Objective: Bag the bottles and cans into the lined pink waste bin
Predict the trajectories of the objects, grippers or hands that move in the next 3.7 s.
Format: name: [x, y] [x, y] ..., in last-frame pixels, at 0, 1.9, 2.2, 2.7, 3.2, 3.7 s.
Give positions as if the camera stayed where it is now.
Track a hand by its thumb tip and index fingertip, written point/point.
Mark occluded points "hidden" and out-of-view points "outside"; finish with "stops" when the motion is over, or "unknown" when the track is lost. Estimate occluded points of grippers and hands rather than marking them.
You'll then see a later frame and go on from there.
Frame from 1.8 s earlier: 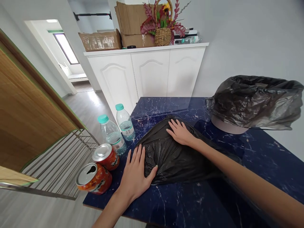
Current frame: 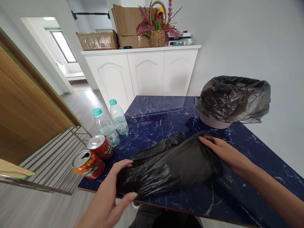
flat black plastic bag: [169, 166] [165, 163] [172, 155] [173, 153] [163, 160] [163, 161]
left hand: [134, 184]/[132, 163] [159, 182]/[165, 161] [163, 166]/[167, 150] [156, 185]/[159, 158] [153, 155]/[154, 146] [161, 163]/[162, 147]

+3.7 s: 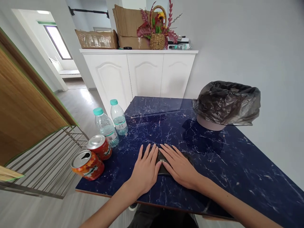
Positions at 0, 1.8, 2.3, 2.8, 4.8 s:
flat black plastic bag: [164, 162] [238, 151] stops
pink waste bin: [214, 118] [214, 118] [214, 118] [214, 118] [208, 120]
translucent black bin liner: [228, 103] [228, 103] [228, 103] [228, 103] [216, 107]
left hand: [161, 165]/[162, 149] [154, 169]/[154, 151] [153, 168]/[153, 149] [151, 174]/[153, 153] [149, 175]/[152, 157]
right hand: [163, 165]/[157, 151] [223, 159]/[216, 145] [221, 159]/[217, 145] [205, 178]/[201, 157] [230, 99]/[230, 99]

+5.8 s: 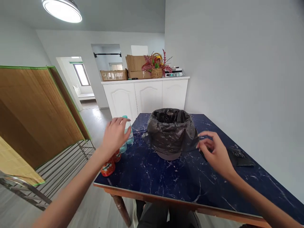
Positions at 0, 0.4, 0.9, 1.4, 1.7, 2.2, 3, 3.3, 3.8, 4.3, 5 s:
clear water bottle with teal cap: [129, 134] [129, 130] [158, 101] [159, 116] hidden hidden hidden hidden hidden hidden hidden
clear water bottle with teal cap: [123, 148] [123, 148] [123, 148] [123, 148] [123, 148] [125, 135] hidden hidden hidden hidden hidden
red-orange soda can: [116, 156] [116, 156] [116, 156] [116, 156] [116, 156] [116, 156] [116, 156] [116, 156] [119, 149] [161, 107] [170, 122]
left hand: [130, 126]/[130, 121] [133, 120]/[130, 116] [161, 89]/[157, 80] [164, 118]/[164, 116] [150, 103]/[151, 105] [121, 120]/[122, 118] [178, 116]/[179, 117] [139, 115]/[139, 112] [120, 149]/[118, 141] [162, 110]/[155, 98] [110, 165]/[110, 151]
right hand: [199, 141]/[198, 136] [197, 166]/[196, 163] [197, 168]/[194, 167] [196, 169]/[193, 168] [196, 168]/[193, 168] [196, 169]/[193, 169] [197, 166]/[193, 167] [197, 167]/[193, 168] stops

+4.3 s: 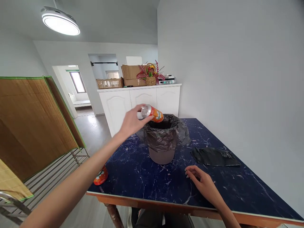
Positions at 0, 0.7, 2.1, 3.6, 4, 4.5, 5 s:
red-orange soda can: [153, 114] [162, 128] hidden hidden hidden hidden hidden
open orange soda can: [101, 176] [101, 172] [162, 126] stops
left hand: [152, 118]/[146, 106] [104, 172]/[104, 158] [134, 139]/[133, 140] [137, 152]/[139, 147] [137, 151]/[139, 147] [136, 140]/[142, 147] [145, 120]/[150, 123]
right hand: [187, 171]/[185, 171] [187, 172]/[185, 172] [188, 170]/[185, 171] [184, 171]/[182, 172] [185, 172]/[183, 173] [182, 156]/[180, 156] [177, 121]/[176, 128]

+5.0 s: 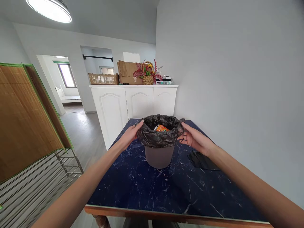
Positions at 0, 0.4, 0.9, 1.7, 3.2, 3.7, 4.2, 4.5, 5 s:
translucent black bin liner: [160, 135] [160, 134] [159, 131] [160, 115] [154, 66] [101, 151] [128, 163] [125, 179] [138, 196]
clear water bottle with teal cap: hidden hidden hidden [151, 122] [150, 92] hidden hidden hidden hidden
left hand: [144, 121]/[148, 125] [144, 123]/[142, 132] [144, 121]/[138, 132] [142, 87]/[139, 95] outside outside/[22, 77] [76, 135]/[75, 144] [89, 149]/[74, 166] [132, 193]/[118, 210]
right hand: [179, 123]/[177, 131] [178, 121]/[177, 132] [177, 120]/[180, 126] [187, 88]/[187, 94] [217, 31]/[210, 50] [177, 52]/[177, 65] [186, 105]/[189, 124] [162, 137]/[168, 128] [130, 164]/[121, 162]

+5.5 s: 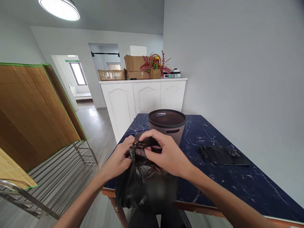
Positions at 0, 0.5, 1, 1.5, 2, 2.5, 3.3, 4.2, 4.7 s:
translucent black bin liner: [146, 177] [152, 171] [151, 170] [151, 176] [154, 180] [156, 187] [154, 182] [154, 185] [152, 180]
left hand: [141, 159]/[136, 151] [116, 131]/[117, 141] [120, 132]/[118, 142] [131, 133]/[132, 147] [147, 151]/[145, 159] [148, 153]/[151, 149] [149, 151]/[148, 157] [151, 141]/[152, 149] [138, 140]/[141, 148]
right hand: [144, 150]/[140, 144] [190, 143]/[187, 140] [173, 151]/[169, 148] [176, 128]/[177, 141] [153, 135]/[156, 143] [141, 159]/[144, 155] [155, 151]/[154, 158] [160, 150]/[148, 147] [173, 163]/[162, 155]

